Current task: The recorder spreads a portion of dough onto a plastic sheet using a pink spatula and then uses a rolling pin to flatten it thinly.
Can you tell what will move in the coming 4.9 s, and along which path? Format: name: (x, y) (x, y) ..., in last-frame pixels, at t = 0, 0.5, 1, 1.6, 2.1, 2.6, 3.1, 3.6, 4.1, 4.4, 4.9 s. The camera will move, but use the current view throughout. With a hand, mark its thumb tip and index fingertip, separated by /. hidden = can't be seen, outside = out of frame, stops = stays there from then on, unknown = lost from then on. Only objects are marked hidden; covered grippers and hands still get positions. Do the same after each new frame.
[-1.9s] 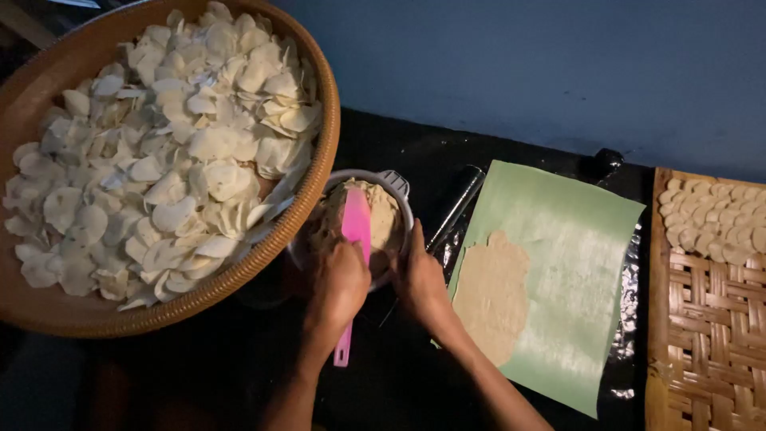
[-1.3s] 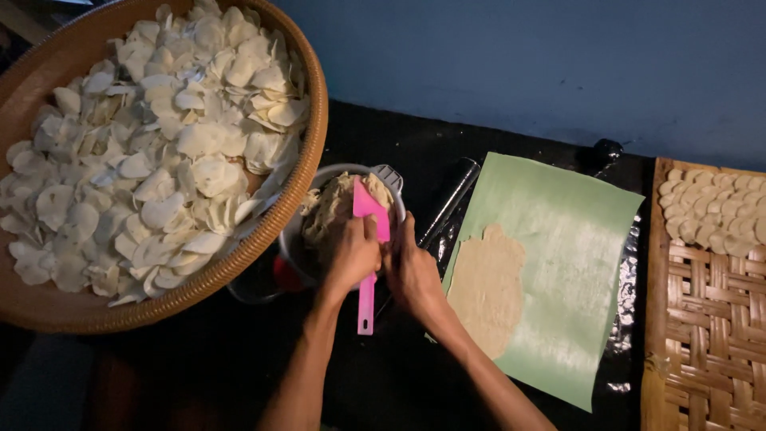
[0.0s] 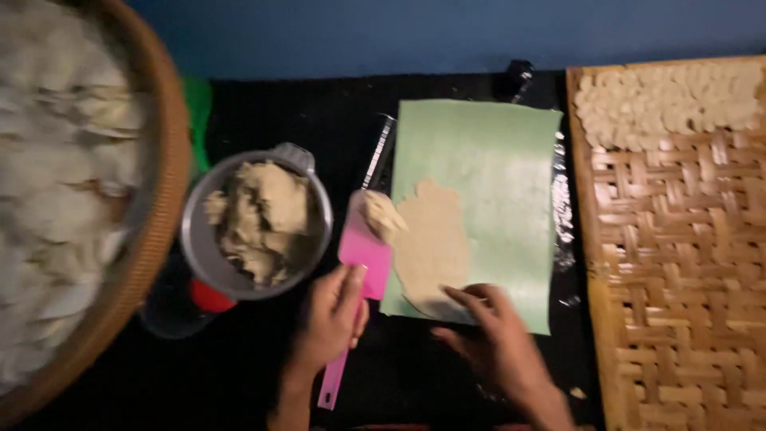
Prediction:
pink spatula: (357, 275) (454, 288) (464, 293) (456, 288) (476, 294) (478, 291) (440, 263) (279, 223) stops
black rolling pin: (369, 192) (369, 192) (369, 192) (369, 192) (369, 192) (369, 192) (369, 192) (369, 192) (380, 214) (425, 217) (469, 285)
green plastic sheet: (472, 215) (472, 215) (472, 215) (472, 215) (472, 215) (472, 215) (472, 215) (483, 197) (476, 201) (474, 193) (469, 195)
scoop of beige dough: (383, 215) (464, 260) (472, 266) (478, 267) (480, 266) (484, 268) stops
left hand: (361, 275)/(369, 294) (445, 319)/(446, 280) (461, 324)/(457, 288) (446, 323)/(449, 274) (464, 330)/(472, 282) (471, 326)/(476, 275) (440, 290)/(436, 254) (347, 254)/(336, 225) (382, 256)/(357, 219) (411, 277)/(376, 239) (434, 298)/(450, 264)
right hand: (442, 331)/(448, 287) (507, 318)/(499, 290) (505, 313)/(500, 295) (502, 310)/(499, 295) (505, 316)/(505, 293) (507, 320)/(511, 303) (525, 326)/(519, 302) (544, 310)/(563, 286) (536, 303)/(554, 280) (536, 298)/(555, 275) (532, 279)/(533, 247)

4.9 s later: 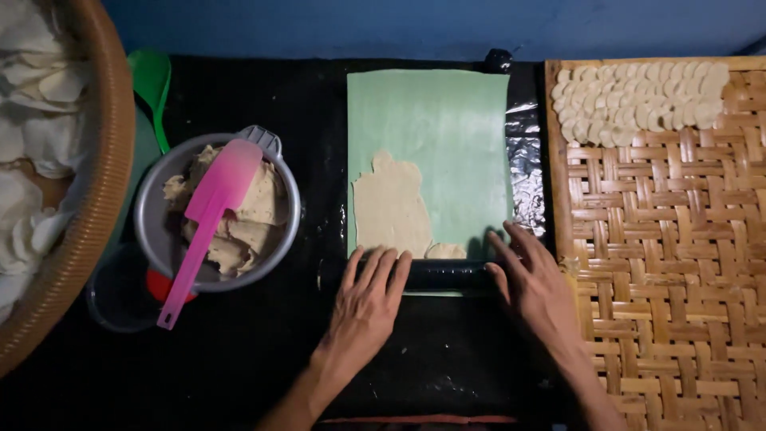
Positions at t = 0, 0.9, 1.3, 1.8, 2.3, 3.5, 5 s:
black rolling pin: (425, 275) (416, 266) (416, 284) (416, 280) (412, 234) (412, 303) (413, 276)
scoop of beige dough: (446, 254) (443, 241) (445, 255) (440, 254) (443, 259) (441, 249) (440, 239)
left hand: (390, 290)/(406, 253) (419, 262)/(397, 216) (391, 306)/(403, 271) (408, 295)/(398, 254) (414, 196)/(384, 151) (423, 318)/(420, 281) (434, 277)/(406, 228)
right hand: (492, 265)/(492, 232) (487, 242)/(502, 201) (506, 309)/(496, 267) (481, 286)/(488, 244) (465, 182)/(473, 142) (489, 299)/(491, 268) (475, 268)/(495, 221)

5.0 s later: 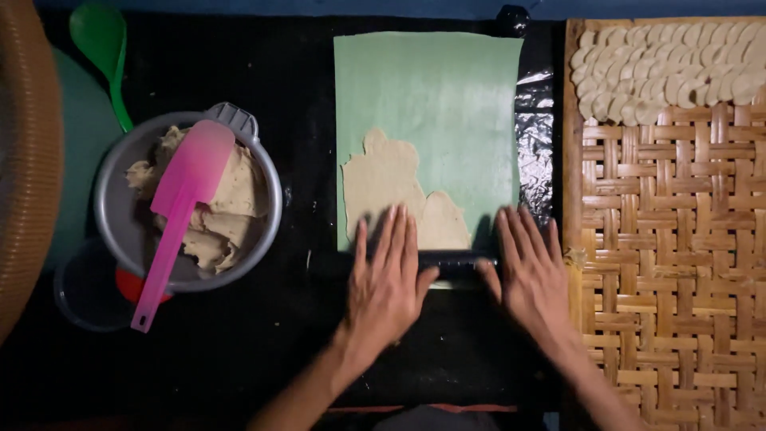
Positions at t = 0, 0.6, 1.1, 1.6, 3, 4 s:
pink spatula: (182, 210) (182, 210) (182, 210) (182, 210) (171, 200) (200, 217)
black rolling pin: (414, 265) (417, 264) (420, 224) (419, 209) (427, 160) (428, 163)
scoop of beige dough: (444, 227) (444, 228) (444, 244) (445, 241) hidden hidden
left hand: (436, 269)/(408, 216) (421, 285)/(418, 252) (434, 219)/(406, 171) (438, 193)/(408, 141) (206, 233)/(158, 214) (194, 249)/(181, 239)
right hand: (480, 258)/(505, 209) (479, 269)/(509, 219) (475, 212)/(493, 169) (473, 180)/(487, 138) (523, 80)/(517, 72) (262, 212)/(276, 160)

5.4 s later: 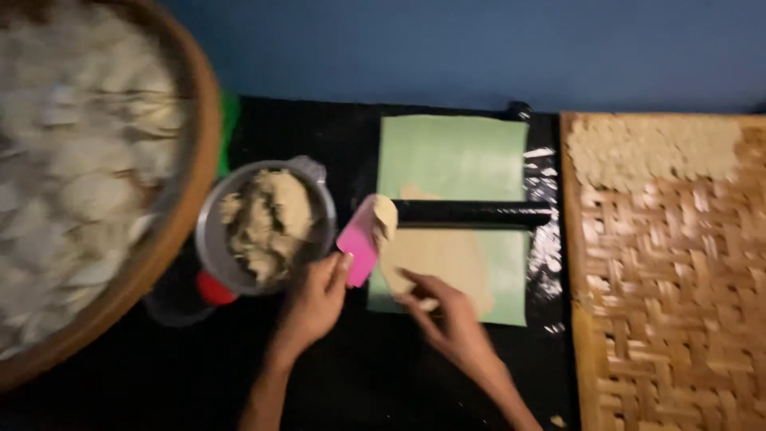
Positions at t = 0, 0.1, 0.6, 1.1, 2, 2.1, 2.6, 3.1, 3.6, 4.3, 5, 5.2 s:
pink spatula: (354, 251) (384, 262) (426, 274) (448, 292) (465, 300) (466, 302) (448, 304) (445, 284) (445, 297) (284, 249) (295, 249) (295, 249)
black rolling pin: (455, 213) (455, 213) (455, 213) (455, 213) (455, 213) (455, 213) (455, 213) (455, 213) (455, 213) (455, 213) (470, 226) (467, 289)
scoop of beige dough: (384, 219) (414, 234) (453, 247) (493, 280) (497, 293) (497, 294) (499, 300) (499, 297) (492, 298) (484, 295) stops
left hand: (349, 258)/(346, 279) (378, 268)/(373, 281) (424, 278)/(418, 294) (450, 299)/(445, 293) (474, 308)/(491, 289) (467, 316)/(497, 287) (439, 313)/(471, 292) (432, 290)/(474, 275) (445, 305)/(467, 285) (294, 260)/(284, 237) (457, 244)/(457, 211) (445, 298)/(462, 265)
right hand: (408, 298)/(404, 269) (482, 307)/(485, 280) (526, 358)/(522, 307) (523, 330)/(538, 312) (512, 326)/(524, 317) (511, 326)/(523, 318) (510, 330)/(518, 318) (509, 326)/(516, 314) (507, 327)/(516, 316) (507, 329)/(518, 308) (510, 325)/(520, 304) (569, 301)/(575, 287)

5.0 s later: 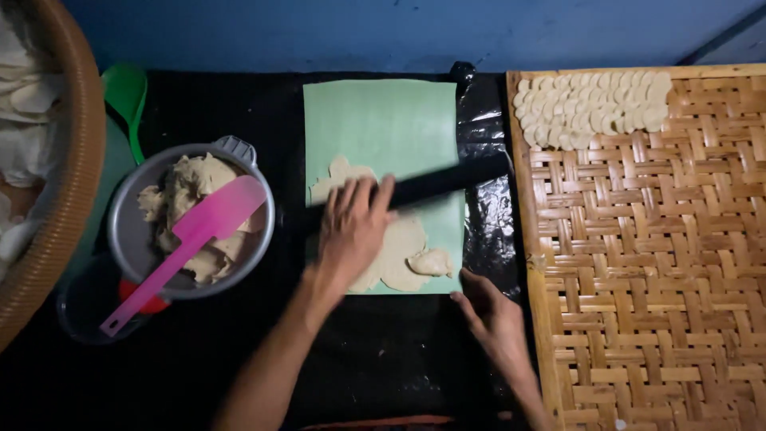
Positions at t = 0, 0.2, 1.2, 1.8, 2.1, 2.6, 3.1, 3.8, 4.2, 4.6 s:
black rolling pin: (405, 194) (406, 265) (390, 254) (387, 290) (395, 281) (394, 250) (395, 229) (403, 239) (394, 290) (391, 255)
left hand: (393, 215)/(389, 178) (382, 277)/(396, 239) (415, 228)/(391, 182) (387, 305)/(401, 272) (405, 291)/(398, 254) (420, 221)/(395, 177) (412, 198)/(400, 175) (403, 259)/(395, 223) (401, 304)/(401, 269) (418, 243)/(392, 200)
right hand: (457, 293)/(466, 270) (511, 265)/(518, 250) (460, 210)/(478, 174) (474, 315)/(488, 271) (459, 293)/(477, 251) (455, 216)/(467, 180) (473, 164)/(478, 155) (464, 332)/(448, 300) (470, 309)/(467, 274) (450, 246)/(462, 207)

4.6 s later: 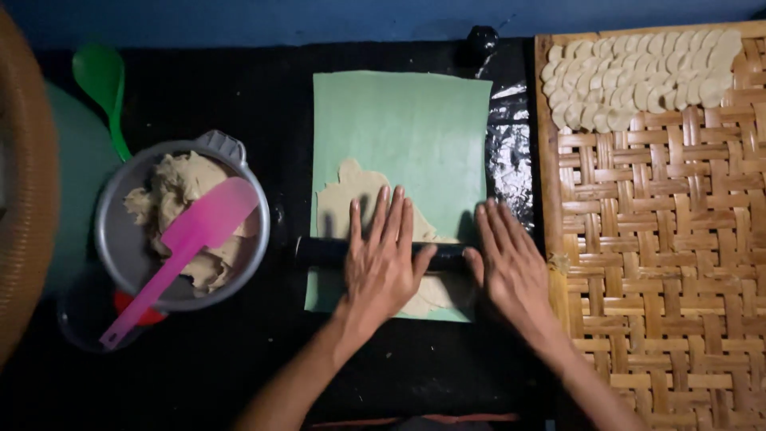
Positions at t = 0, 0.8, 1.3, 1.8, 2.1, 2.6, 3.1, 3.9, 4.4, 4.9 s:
black rolling pin: (405, 256) (404, 211) (407, 249) (406, 292) (407, 288) (401, 303) (407, 279) (415, 277) (415, 233) (414, 259)
left hand: (434, 248)/(405, 198) (431, 197)/(420, 170) (426, 270)/(424, 230) (437, 292)/(419, 240) (438, 290)/(415, 236) (412, 319)/(421, 284) (440, 276)/(412, 225) (423, 291)/(414, 247) (438, 204)/(412, 158) (393, 279)/(408, 244)
right hand: (469, 248)/(484, 206) (514, 113)/(533, 91) (499, 231)/(502, 222) (486, 275)/(497, 237) (482, 280)/(500, 235) (498, 328)/(502, 281) (471, 273)/(495, 226) (465, 291)/(491, 248) (472, 198)/(490, 157) (472, 281)/(487, 248)

